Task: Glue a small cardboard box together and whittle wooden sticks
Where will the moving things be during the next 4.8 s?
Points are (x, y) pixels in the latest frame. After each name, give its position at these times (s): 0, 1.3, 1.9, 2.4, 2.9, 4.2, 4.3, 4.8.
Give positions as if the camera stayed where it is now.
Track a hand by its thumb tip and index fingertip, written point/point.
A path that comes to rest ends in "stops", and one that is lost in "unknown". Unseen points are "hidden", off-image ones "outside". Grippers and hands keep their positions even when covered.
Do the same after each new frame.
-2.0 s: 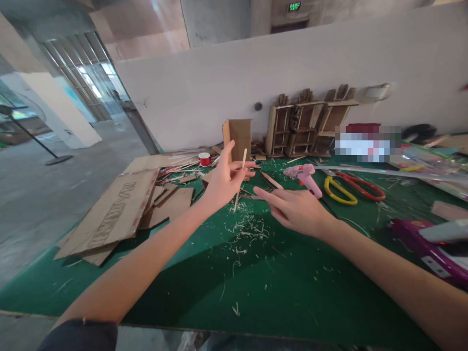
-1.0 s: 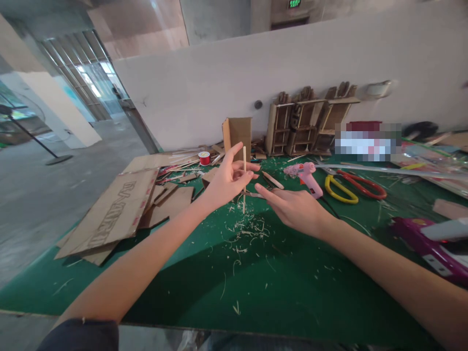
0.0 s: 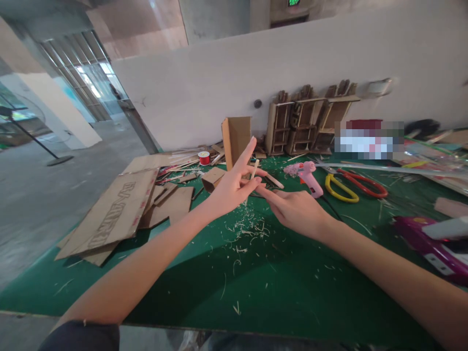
thin wooden stick: (251, 182) (246, 184) (243, 182) stops
small dark craft knife: (257, 195) (257, 203) (256, 204) (256, 214) (256, 203) (258, 200) (259, 199) (258, 203)
left hand: (262, 181)/(256, 139) (261, 183)/(271, 174) (250, 176)/(263, 166) (247, 175)/(259, 162) (245, 177)/(238, 139) (245, 171)/(244, 157) (245, 171)/(244, 159) (245, 172)/(244, 164)
right hand: (275, 202)/(256, 187) (270, 205)/(254, 189) (266, 208)/(253, 186) (264, 212)/(253, 188) (265, 205)/(256, 183) stops

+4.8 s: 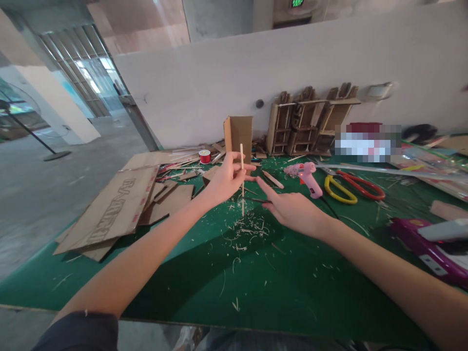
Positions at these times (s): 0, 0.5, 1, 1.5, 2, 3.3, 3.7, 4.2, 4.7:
small dark craft knife: (258, 202) (258, 208) (255, 194) (253, 204) (252, 207) (253, 206) (254, 199) (254, 210) (258, 212)
right hand: (266, 206)/(259, 180) (264, 211)/(261, 209) (266, 206)/(258, 197) (269, 208)/(254, 193) (274, 212)/(247, 196) (273, 209)/(248, 195) (273, 209)/(249, 193) (273, 214)/(249, 200) (273, 214)/(253, 203)

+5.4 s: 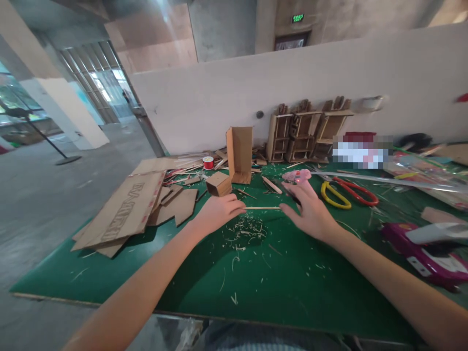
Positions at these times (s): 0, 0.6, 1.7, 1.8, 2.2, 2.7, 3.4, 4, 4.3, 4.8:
thin wooden stick: (256, 208) (248, 199) (253, 200) (253, 199) (253, 198) (255, 199) (254, 199) (250, 196) stops
small dark craft knife: (294, 199) (281, 211) (264, 189) (265, 189) (261, 205) (262, 209) (260, 208) (260, 208) (256, 227) (259, 213)
left hand: (245, 211)/(245, 210) (239, 196)/(240, 195) (260, 170)/(263, 166) (261, 171)/(261, 166) (260, 170)/(259, 166) (260, 170)/(259, 166) (260, 171)/(257, 167) (254, 169)/(252, 165) (252, 168)/(250, 165) (250, 168)/(249, 166)
right hand: (281, 205)/(280, 186) (276, 213)/(269, 203) (274, 189)/(272, 186) (273, 189)/(271, 184) (268, 208)/(270, 208) (268, 213)/(272, 214) (268, 215)/(267, 211) (269, 215)/(263, 200) (266, 224)/(260, 215) (267, 219)/(262, 206)

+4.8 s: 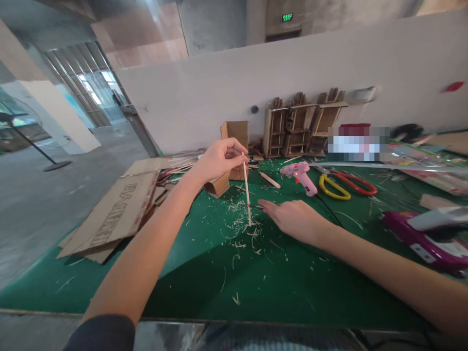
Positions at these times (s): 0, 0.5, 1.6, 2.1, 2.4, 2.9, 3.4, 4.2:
small dark craft knife: (258, 207) (258, 201) (258, 183) (257, 220) (261, 185) (258, 219) (258, 186) (258, 192)
right hand: (267, 212)/(261, 200) (268, 207)/(260, 191) (270, 192)/(260, 177) (267, 222)/(257, 210) (272, 188)/(262, 173) (267, 226)/(256, 212) (266, 187)/(259, 175) (269, 196)/(257, 183)

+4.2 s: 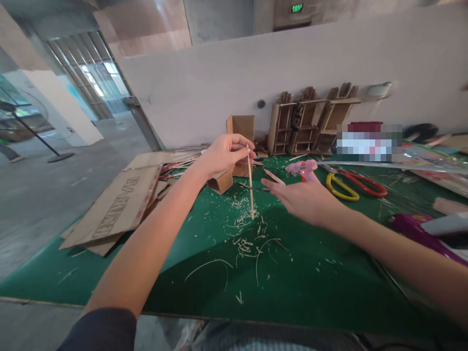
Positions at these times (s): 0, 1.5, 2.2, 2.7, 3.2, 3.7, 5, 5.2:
small dark craft knife: (264, 190) (263, 200) (267, 188) (262, 216) (266, 182) (262, 218) (265, 206) (266, 176)
right hand: (276, 195)/(263, 181) (272, 204)/(263, 192) (279, 194)/(267, 178) (273, 216)/(261, 205) (275, 186)/(265, 173) (274, 213)/(262, 203) (276, 208)/(265, 194) (274, 181)/(267, 168)

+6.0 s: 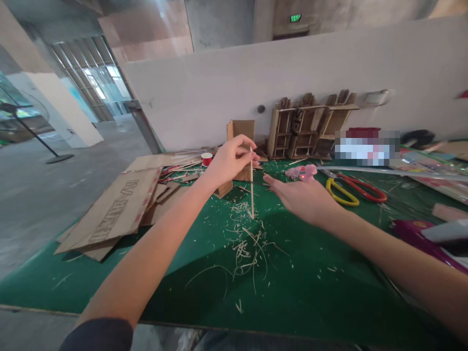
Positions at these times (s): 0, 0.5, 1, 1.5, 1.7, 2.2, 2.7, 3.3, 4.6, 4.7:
small dark craft knife: (266, 186) (265, 178) (262, 207) (262, 198) (264, 173) (259, 217) (265, 179) (264, 187) (266, 181) (267, 182)
right hand: (275, 191)/(266, 178) (274, 182)/(269, 175) (269, 213)/(262, 205) (272, 203)/(263, 189) (274, 180)/(268, 166) (270, 218)/(262, 209) (273, 183)/(267, 176) (272, 193)/(263, 181) (276, 187)/(271, 178) (277, 195)/(269, 188)

